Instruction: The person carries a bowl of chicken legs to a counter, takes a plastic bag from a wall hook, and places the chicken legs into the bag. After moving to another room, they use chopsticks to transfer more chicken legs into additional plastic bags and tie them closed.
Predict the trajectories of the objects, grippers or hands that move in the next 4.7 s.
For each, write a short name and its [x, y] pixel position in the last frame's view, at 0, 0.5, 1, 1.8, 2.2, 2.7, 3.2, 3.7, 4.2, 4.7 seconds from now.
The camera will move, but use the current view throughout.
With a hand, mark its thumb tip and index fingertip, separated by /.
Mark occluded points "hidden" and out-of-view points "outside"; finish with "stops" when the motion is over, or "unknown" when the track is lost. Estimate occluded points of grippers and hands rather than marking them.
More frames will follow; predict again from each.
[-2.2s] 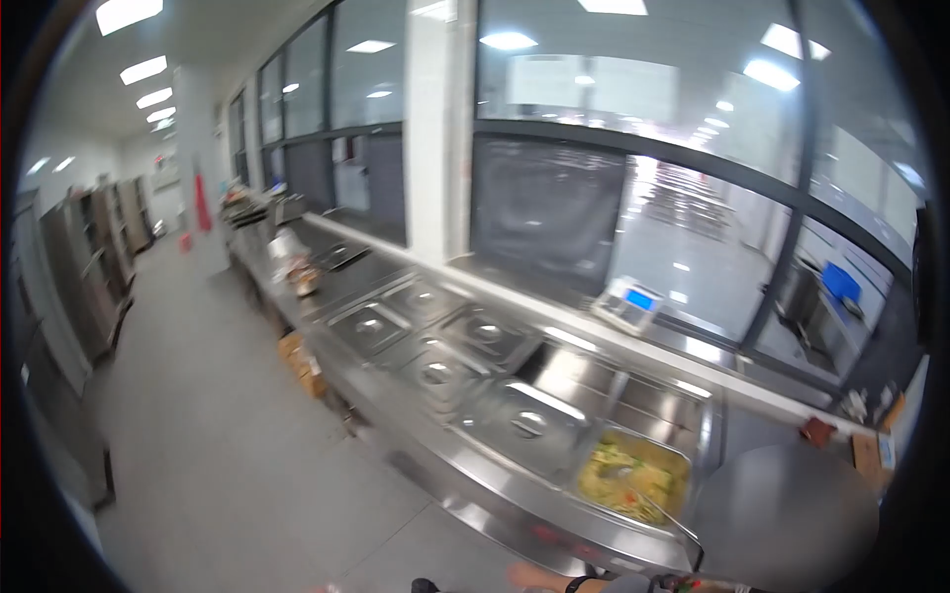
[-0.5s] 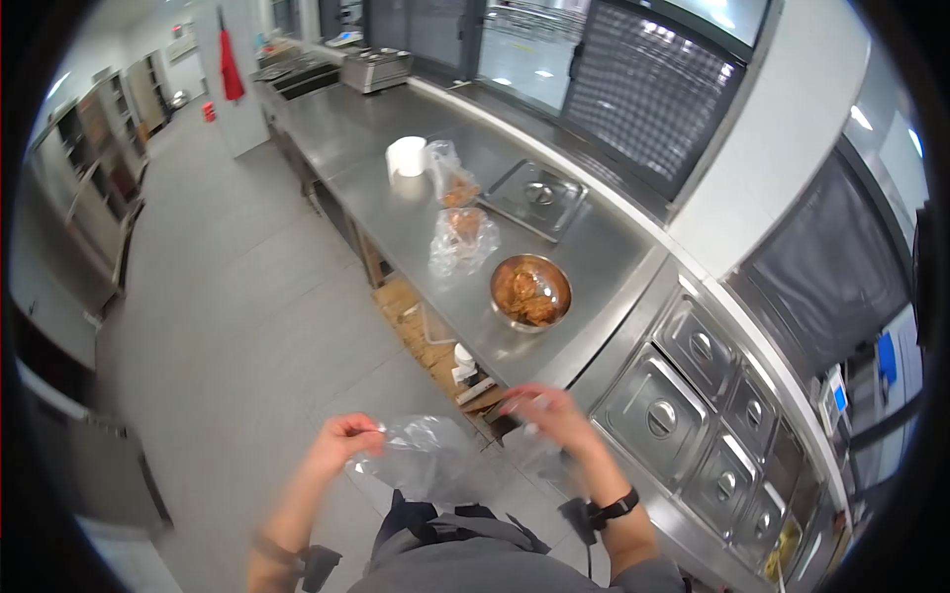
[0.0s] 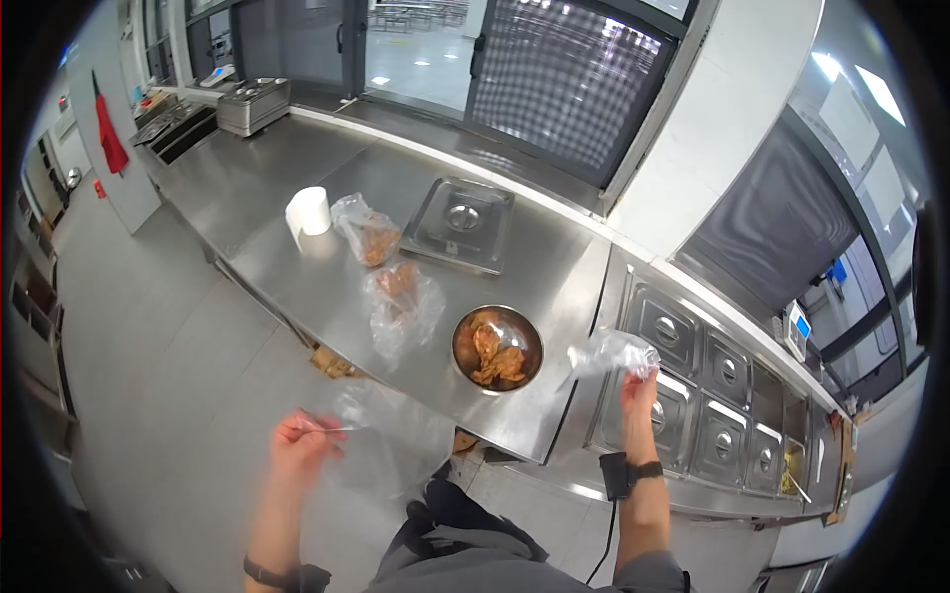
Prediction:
clear plastic bag: [378, 442] [420, 228] [475, 191] [487, 269] [483, 297] [480, 342] [533, 307] [555, 346] [565, 348] [556, 299]
clear plastic bag: [613, 354] [590, 293] [561, 281] stops
small steel bowl: [497, 350] [497, 350] [498, 349] [566, 336] stops
browned chicken pieces: [497, 357] [497, 357] [499, 350] [563, 333] [563, 333] [563, 333] [563, 333] [562, 328] [567, 338] [579, 321]
left hand: [320, 431]/[316, 432] [339, 224]/[342, 229] [435, 194]/[430, 193] [502, 309]/[505, 302] [461, 293]/[471, 262] [450, 342]/[484, 325] [544, 311]/[547, 285] [558, 357]/[584, 327] [563, 355]/[587, 345] [576, 297]/[583, 306]
right hand: [654, 367]/[643, 358] [593, 308]/[592, 305] [528, 372]/[526, 363] [514, 309]/[518, 304] [530, 332]/[529, 319] [503, 371]/[513, 362] [502, 379]/[498, 341] [577, 407]/[586, 379] [608, 413]/[610, 407] [613, 391]/[612, 384]

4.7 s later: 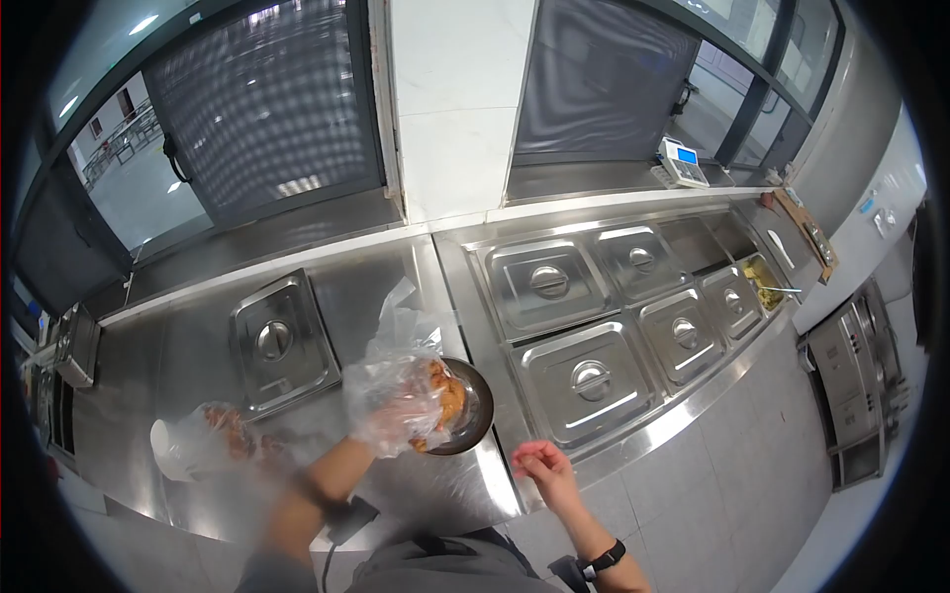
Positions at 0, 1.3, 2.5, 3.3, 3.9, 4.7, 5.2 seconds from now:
clear plastic bag: [398, 403] [327, 497] [336, 482] [337, 450] [359, 446] [332, 449] [354, 456]
browned chicken pieces: [439, 403] [323, 492] [330, 484] [339, 463] [360, 457] [341, 451] [346, 447]
clear bag of dark chicken legs: [273, 449] [273, 449] [273, 449] [282, 473] [288, 467] [229, 462] [267, 481]
left hand: [414, 389]/[433, 379] [266, 499]/[283, 468] [251, 488]/[247, 472] [299, 528]/[291, 497] [284, 495]/[278, 477] [198, 476]/[192, 468] [267, 512]/[258, 486]
right hand: [526, 458]/[521, 447] [361, 488]/[360, 486] [339, 511]/[320, 471] [286, 457]/[268, 422] [311, 432]/[301, 414] [279, 457]/[265, 434] [347, 478]/[338, 459]

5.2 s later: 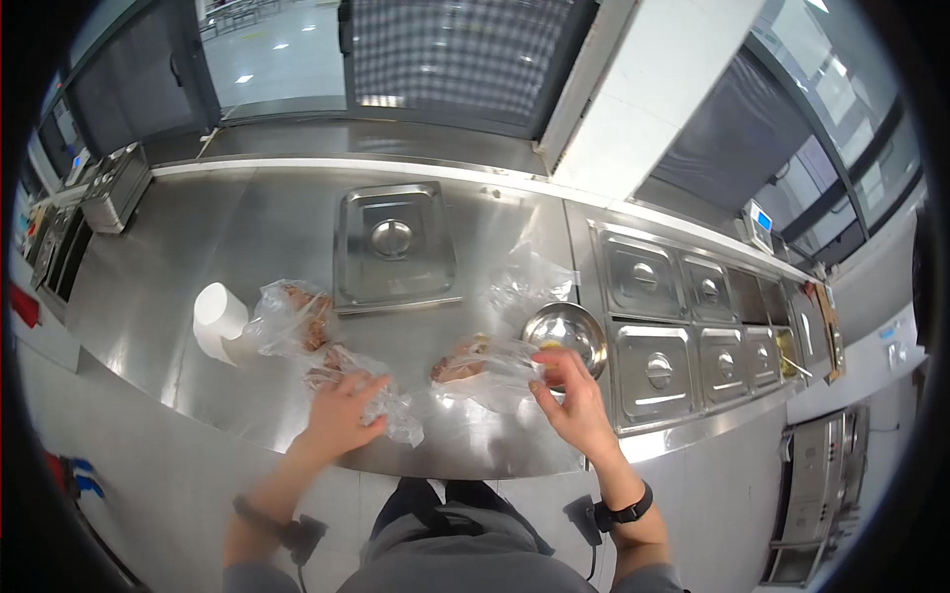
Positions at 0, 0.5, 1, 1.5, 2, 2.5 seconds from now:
clear plastic bag: [530, 277] [530, 277] [560, 274] outside outside outside
left hand: [376, 417]/[381, 385] [347, 443]/[348, 464] [401, 534]/[410, 537] outside outside outside
right hand: [543, 382]/[545, 360] [586, 287]/[577, 284] [605, 239]/[599, 235] outside outside outside

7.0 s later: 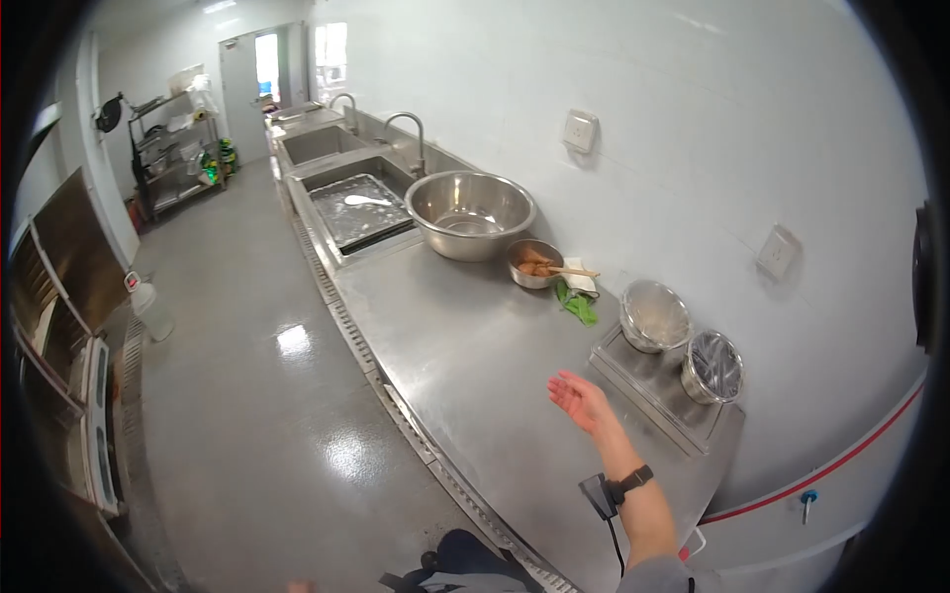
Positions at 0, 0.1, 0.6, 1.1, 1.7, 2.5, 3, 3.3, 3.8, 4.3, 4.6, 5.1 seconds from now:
clear plastic bag: hidden hidden hidden hidden [361, 342] [367, 387] [373, 380] [363, 368] [352, 291] [453, 318] [487, 378] [471, 445]
small steel bowl with drumsticks: [534, 264] [534, 264] [534, 264] [499, 300] [437, 361] [436, 376] [443, 360] stops
pair of wooden chopsticks: [573, 271] [573, 271] [573, 271] [545, 308] [493, 370] [497, 385] [519, 402] [547, 411] [541, 367] stops
left hand: [309, 563]/[309, 565] [307, 547]/[307, 549] [292, 428]/[293, 439] unknown
right hand: [569, 373]/[561, 366] [567, 365]/[560, 359] [535, 282]/[537, 287] unknown

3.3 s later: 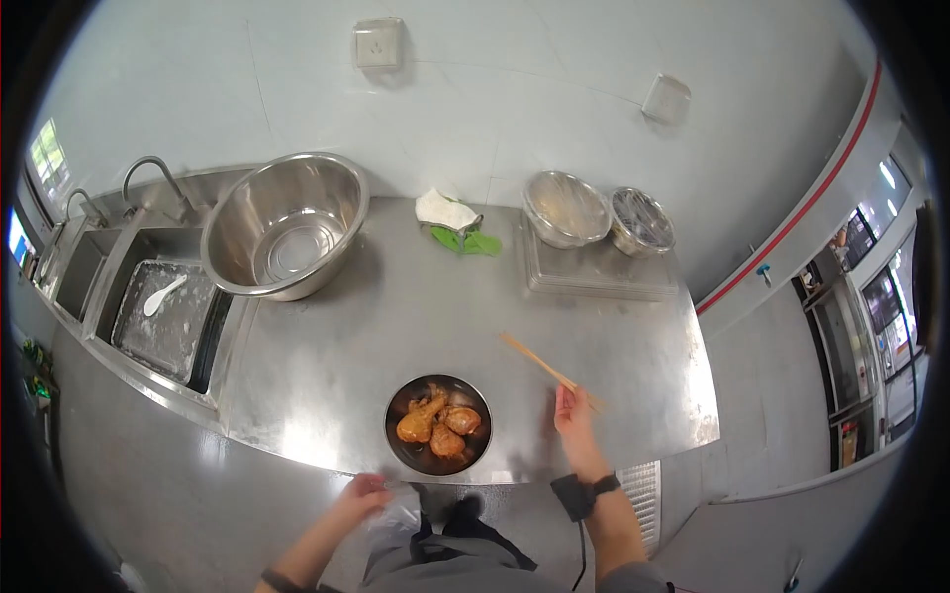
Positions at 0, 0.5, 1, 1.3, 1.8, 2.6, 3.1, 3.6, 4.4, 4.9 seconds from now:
clear plastic bag: [393, 514] [303, 479] [491, 429] [576, 440] [614, 490] [590, 452] [544, 445] [406, 420] [429, 423] [432, 426]
pair of wooden chopsticks: [551, 371] [507, 336] stops
left hand: [386, 494]/[382, 482] [286, 466]/[288, 472] [484, 466]/[491, 449] [502, 465]/[501, 448] [595, 486]/[600, 476] [546, 417]/[543, 417] [537, 437]/[535, 388] [444, 407]/[408, 358] [446, 444]/[483, 411] [459, 455]/[473, 406]
right hand: [579, 385]/[574, 384] [547, 349]/[534, 349] [513, 430]/[501, 420] [613, 426]/[604, 426] [633, 470]/[635, 453] [643, 445]/[642, 444] [540, 488]/[527, 473] [518, 480]/[505, 468] [533, 460]/[524, 454] [530, 456]/[523, 450]

